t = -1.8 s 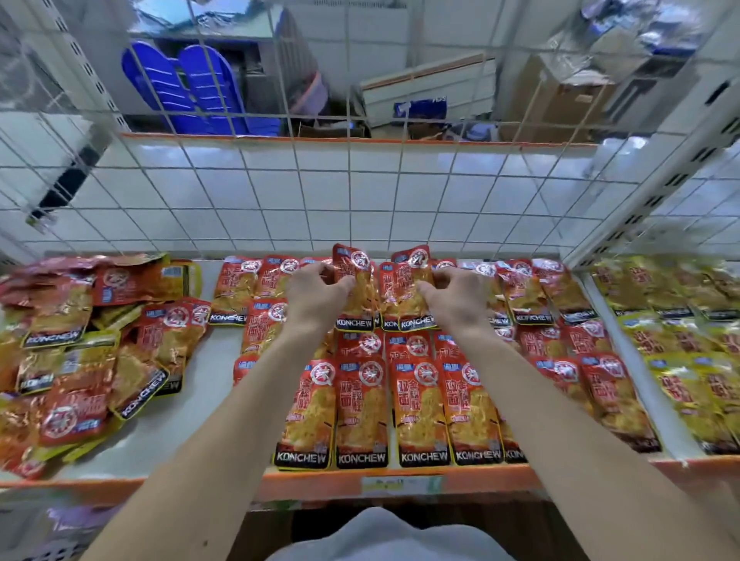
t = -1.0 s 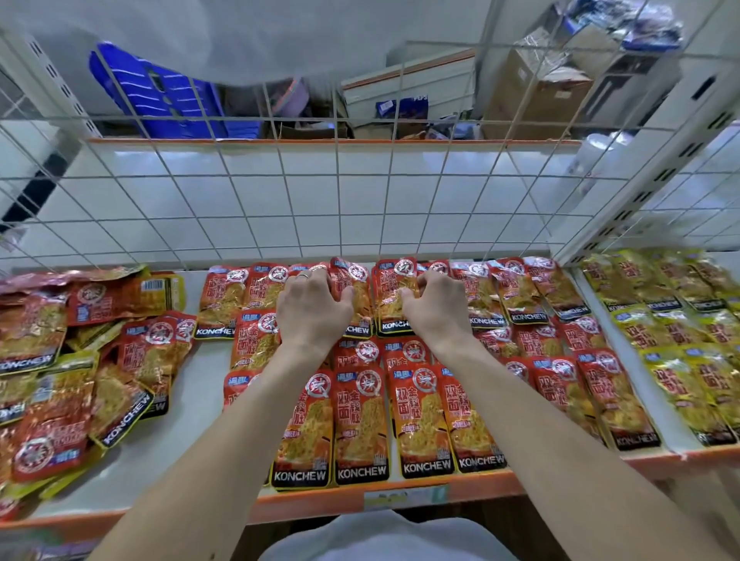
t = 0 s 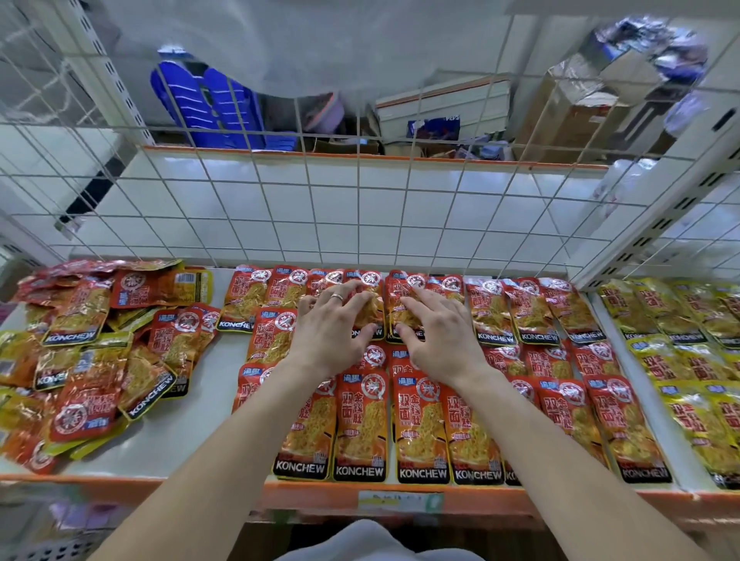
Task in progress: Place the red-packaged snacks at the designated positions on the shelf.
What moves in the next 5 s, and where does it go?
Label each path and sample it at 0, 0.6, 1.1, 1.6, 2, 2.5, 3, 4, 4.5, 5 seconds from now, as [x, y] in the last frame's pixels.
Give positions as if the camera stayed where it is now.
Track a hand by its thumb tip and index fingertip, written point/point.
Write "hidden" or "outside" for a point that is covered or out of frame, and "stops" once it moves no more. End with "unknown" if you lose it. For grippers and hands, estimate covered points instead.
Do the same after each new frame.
red KONCHEW snack packet: [89, 391] [89, 391] [89, 391] [89, 391] [45, 381] outside outside [302, 368] [457, 370] [532, 350]
red KONCHEW snack packet: [143, 379] [143, 379] [143, 379] [143, 379] [127, 375] [120, 391] [126, 356] [374, 381] [543, 384] [612, 357]
left hand: [377, 322]/[370, 288] [255, 383]/[239, 340] [95, 481]/[11, 443] [98, 396]/[39, 363] [38, 405]/[10, 368] outside outside [286, 352]/[285, 344] [461, 360]/[451, 347] [540, 337]/[531, 332]
right hand: [397, 321]/[402, 290] [324, 350]/[320, 304] [161, 431]/[147, 372] [109, 413]/[123, 347] [105, 394]/[145, 342] [105, 384]/[129, 379] [119, 348]/[130, 343] [380, 375]/[379, 365] [552, 375]/[556, 370] [623, 349]/[624, 342]

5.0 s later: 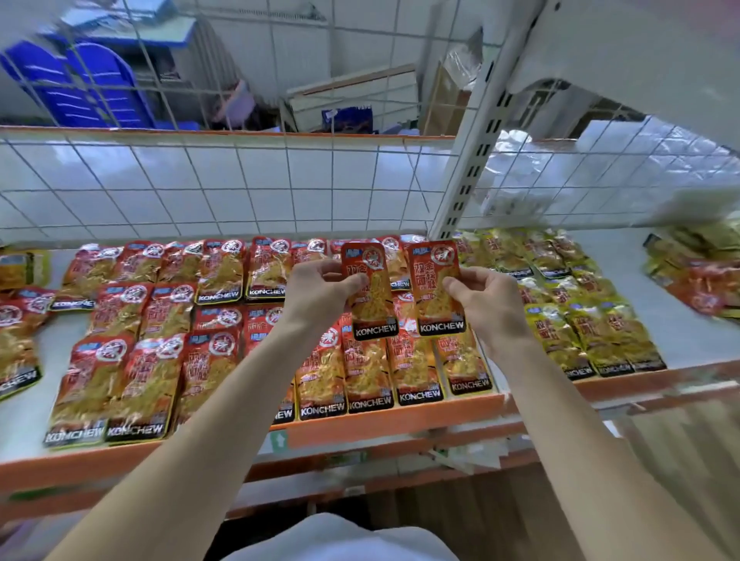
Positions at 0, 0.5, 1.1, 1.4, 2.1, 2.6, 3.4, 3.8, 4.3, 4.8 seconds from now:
red KONCHEW snack packet: [370, 290] [394, 275] stops
red KONCHEW snack packet: [437, 288] [440, 273] [434, 278] stops
red KONCHEW snack packet: [12, 353] [12, 353] [12, 353] [12, 353] [12, 353] [12, 353] [12, 353] [12, 353] outside outside
left hand: [367, 275]/[360, 272] [393, 258]/[385, 258] [396, 262]/[378, 267] [394, 265]/[372, 265] [411, 302]/[403, 271] [410, 293]/[402, 265] [58, 349]/[31, 317] outside outside outside
right hand: [442, 279]/[444, 273] [444, 261]/[447, 259] [444, 263]/[447, 263] [440, 268]/[444, 269] [428, 294]/[429, 271] [427, 291]/[429, 268] [145, 314]/[136, 269] outside outside/[6, 316] outside

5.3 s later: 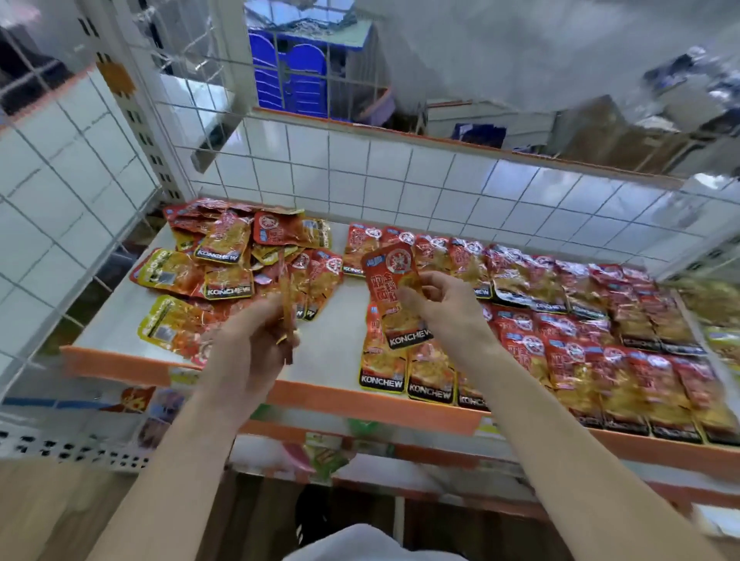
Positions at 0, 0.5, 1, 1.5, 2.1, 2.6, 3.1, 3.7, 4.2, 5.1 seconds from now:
red KONCHEW snack packet: [286, 308] [538, 357] [638, 378] [586, 318] [576, 288] [581, 293] [574, 299] stops
red KONCHEW snack packet: [397, 296] [613, 355] [679, 377] [638, 330] [616, 303] [608, 305] [596, 305] [592, 307] [592, 307] hidden
left hand: [281, 293]/[283, 312] [504, 347]/[498, 326] [587, 363]/[592, 355] [563, 311]/[557, 307] [555, 280]/[554, 278] [564, 283]/[548, 283] [560, 291]/[540, 263] [563, 308]/[546, 286] [574, 314]/[561, 281] [725, 375]/[698, 327]
right hand: [394, 290]/[399, 285] [605, 344]/[611, 338] [681, 372]/[683, 360] [648, 319]/[650, 321] [628, 290]/[627, 293] [615, 290]/[619, 292] [602, 291]/[614, 297] [591, 308]/[600, 287] [585, 317]/[591, 283] outside

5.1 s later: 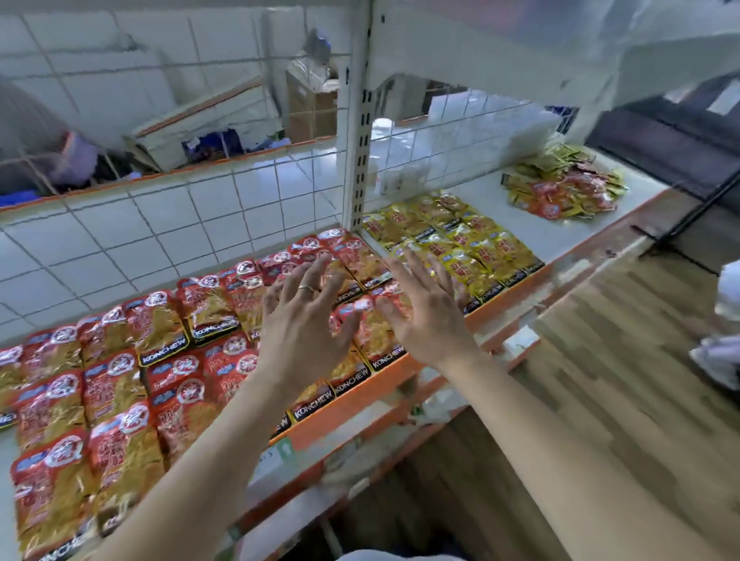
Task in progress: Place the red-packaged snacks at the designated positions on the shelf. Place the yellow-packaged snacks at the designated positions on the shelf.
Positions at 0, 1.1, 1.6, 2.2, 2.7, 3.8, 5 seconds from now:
red KONCHEW snack packet: hidden hidden [588, 170] [588, 170] [588, 170] [590, 168] [585, 197]
left hand: [358, 309]/[340, 275] [724, 328]/[676, 282] [665, 268]/[637, 237] [646, 215]/[623, 193] [625, 205]/[604, 189] [612, 180]/[605, 161] [612, 187]/[589, 177]
right hand: [377, 298]/[386, 253] outside [702, 266]/[693, 239] [663, 215]/[666, 194] [629, 198]/[624, 181] [620, 177]/[627, 177] [624, 173]/[618, 153]

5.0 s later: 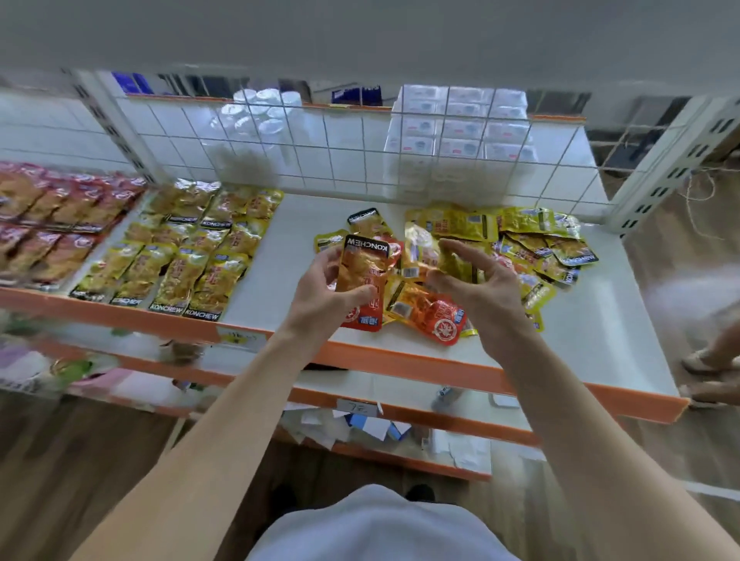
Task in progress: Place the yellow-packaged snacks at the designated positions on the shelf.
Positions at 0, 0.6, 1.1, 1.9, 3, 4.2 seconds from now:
red KONCHEW snack packet: [363, 282] [264, 277] [212, 281] [248, 239] [262, 228] [138, 266]
yellow KONCHEW snack packet: [423, 254] [303, 257] [234, 268] [277, 229] [282, 214] [283, 215]
left hand: [376, 288]/[353, 251] [226, 282]/[214, 272] [141, 269]/[145, 265] [201, 226]/[194, 220] [208, 208]/[203, 202] [22, 245]/[16, 235]
right hand: [427, 280]/[438, 241] [300, 255]/[299, 249] [228, 275]/[226, 263] [271, 234]/[280, 221] [265, 229]/[278, 209] [55, 253]/[67, 222]

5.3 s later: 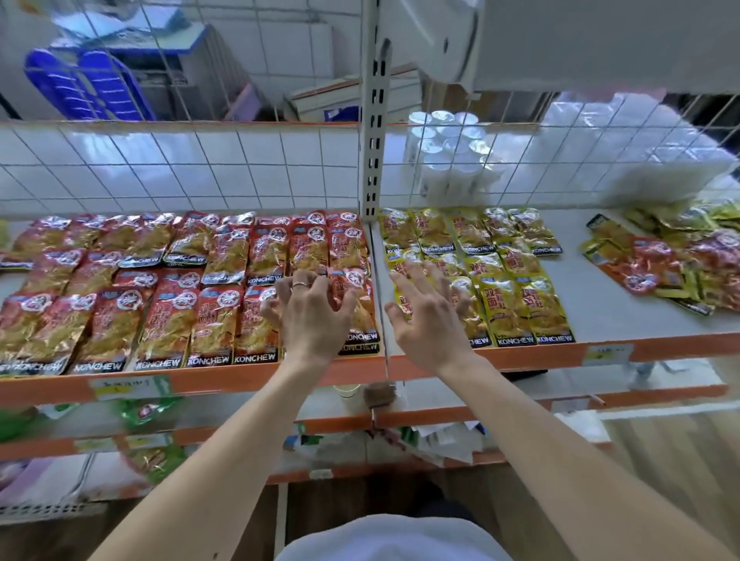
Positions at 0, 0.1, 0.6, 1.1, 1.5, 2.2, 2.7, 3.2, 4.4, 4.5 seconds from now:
left hand: [356, 286]/[333, 293] [356, 291]/[330, 301] [367, 319]/[352, 293] [355, 309]/[345, 286] [211, 310]/[193, 266] outside outside outside outside outside
right hand: [389, 301]/[391, 269] [389, 301]/[390, 270] [386, 309]/[388, 282] [382, 307]/[388, 278] [247, 302]/[253, 247] [10, 289]/[18, 224] outside outside outside outside

